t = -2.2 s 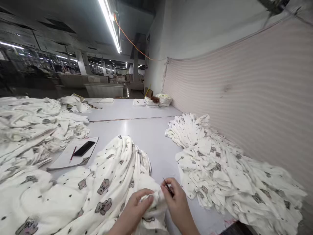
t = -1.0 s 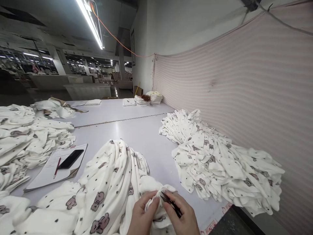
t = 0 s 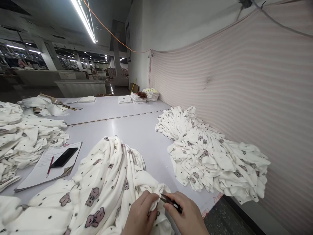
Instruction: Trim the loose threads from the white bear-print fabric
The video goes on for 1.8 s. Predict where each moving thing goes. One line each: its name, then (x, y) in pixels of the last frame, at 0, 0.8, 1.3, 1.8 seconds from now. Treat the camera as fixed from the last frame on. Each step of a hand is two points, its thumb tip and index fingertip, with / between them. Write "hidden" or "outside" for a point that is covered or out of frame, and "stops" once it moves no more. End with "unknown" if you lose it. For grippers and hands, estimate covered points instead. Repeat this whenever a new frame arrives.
white bear-print fabric: (112, 191) (114, 194) (121, 192) (124, 197)
black thread snips: (171, 202) (179, 203) (191, 186) (196, 195)
left hand: (150, 205)/(158, 200) (157, 210)/(161, 218) (136, 172)/(137, 177) (168, 164)/(164, 160)
right hand: (167, 201)/(162, 195) (175, 201)/(172, 201) (184, 182)/(181, 189) (196, 187)/(188, 185)

